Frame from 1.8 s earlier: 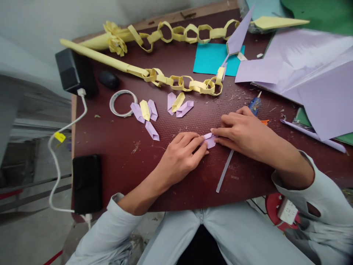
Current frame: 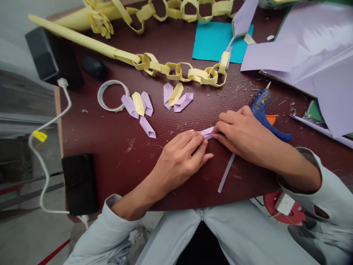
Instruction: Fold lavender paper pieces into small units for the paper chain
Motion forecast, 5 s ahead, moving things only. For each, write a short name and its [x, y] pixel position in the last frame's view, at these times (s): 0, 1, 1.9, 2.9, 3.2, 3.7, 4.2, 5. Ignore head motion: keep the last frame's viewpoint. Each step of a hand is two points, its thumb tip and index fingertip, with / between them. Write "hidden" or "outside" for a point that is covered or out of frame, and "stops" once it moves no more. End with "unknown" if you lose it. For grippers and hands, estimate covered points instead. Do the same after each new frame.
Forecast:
left hand: [211, 155]/[212, 144] [211, 156]/[212, 141] [213, 162]/[212, 139] [206, 153]/[209, 141] [204, 143]/[206, 139] [201, 135]/[203, 133] [207, 142]/[203, 143] [203, 137]/[199, 140]
right hand: [217, 132]/[219, 138] [218, 128]/[217, 133] [219, 127]/[210, 125] [214, 133]/[217, 136] [215, 130]/[214, 132] [212, 130]/[212, 133] [215, 136]/[217, 141] [216, 131]/[221, 136]

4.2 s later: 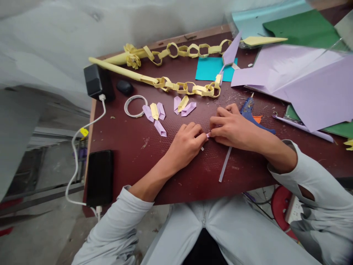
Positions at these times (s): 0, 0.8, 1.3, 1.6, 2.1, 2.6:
left hand: [207, 139]/[204, 141] [204, 134]/[201, 137] [203, 134]/[201, 134] [201, 133]/[205, 133] [207, 137]/[206, 132] [208, 136]/[206, 139]
right hand: [213, 134]/[215, 139] [214, 129]/[218, 133] [210, 132]/[216, 135] [208, 135]/[209, 134] [207, 135]/[207, 134] [209, 134]/[211, 137]

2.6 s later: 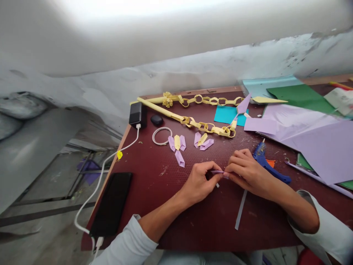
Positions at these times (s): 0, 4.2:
lavender paper rectangle: [260, 125] [226, 139]
left hand: [225, 174]/[222, 176] [206, 149]/[211, 147]
right hand: [225, 172]/[227, 175] [111, 205]/[110, 177]

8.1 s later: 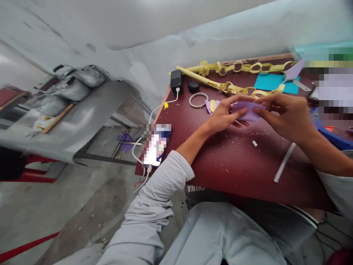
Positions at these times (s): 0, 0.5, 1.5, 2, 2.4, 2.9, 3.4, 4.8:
lavender paper rectangle: [247, 111] [247, 111] [252, 112] [252, 112] [257, 113] [257, 112] [255, 109] [256, 101]
left hand: [254, 109]/[255, 100] [253, 108]/[248, 101] [253, 108]/[249, 104] [253, 115]/[249, 104] [254, 118]/[253, 109] [251, 125]/[255, 107] [250, 121]/[250, 102] [254, 113]/[251, 89]
right hand: [254, 111]/[253, 102] [256, 107]/[253, 106] [256, 107]/[253, 104] [255, 109]/[257, 97] [247, 124]/[248, 104] [247, 125]/[248, 100] [260, 120]/[259, 93] [260, 113]/[266, 114]

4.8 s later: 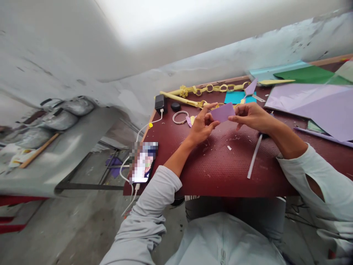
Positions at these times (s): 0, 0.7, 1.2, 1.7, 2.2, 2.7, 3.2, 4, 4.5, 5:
lavender paper rectangle: [222, 113] [221, 113] [219, 111] [221, 116] [219, 116] [220, 122] [222, 131] [222, 132] [221, 127] [213, 123]
left hand: [223, 122]/[218, 104] [223, 123]/[217, 103] [223, 122]/[214, 104] [217, 112]/[218, 111] [220, 117]/[215, 113] [215, 115]/[206, 114] [221, 120]/[217, 121] [222, 122]/[221, 125] [223, 117]/[218, 121] [216, 114]/[212, 117]
right hand: [226, 122]/[232, 122] [224, 121]/[226, 119] [232, 108]/[237, 109] [226, 113]/[227, 107] [227, 111]/[227, 109] [224, 119]/[230, 110] [220, 124]/[221, 112] [219, 124]/[222, 125] [222, 117]/[224, 120] [223, 114]/[226, 119]

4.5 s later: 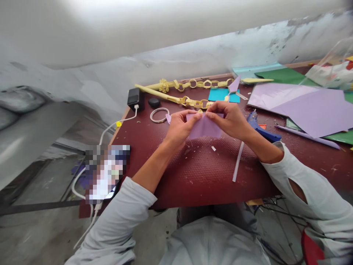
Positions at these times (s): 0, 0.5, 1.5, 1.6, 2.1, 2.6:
lavender paper rectangle: [204, 126] [195, 121] [186, 110] [193, 115] [201, 113] [203, 116]
small flat lavender paper piece: hidden hidden [212, 115] [202, 141] stops
left hand: [205, 113]/[201, 118] [199, 111]/[194, 114] [194, 112]/[191, 109] [201, 116]/[198, 111] [204, 113]/[197, 108] [207, 114]/[203, 110]
right hand: [205, 114]/[207, 117] [205, 111]/[210, 117] [209, 114]/[212, 110] [207, 121]/[207, 100] [206, 120]/[206, 123] [203, 123]/[208, 124]

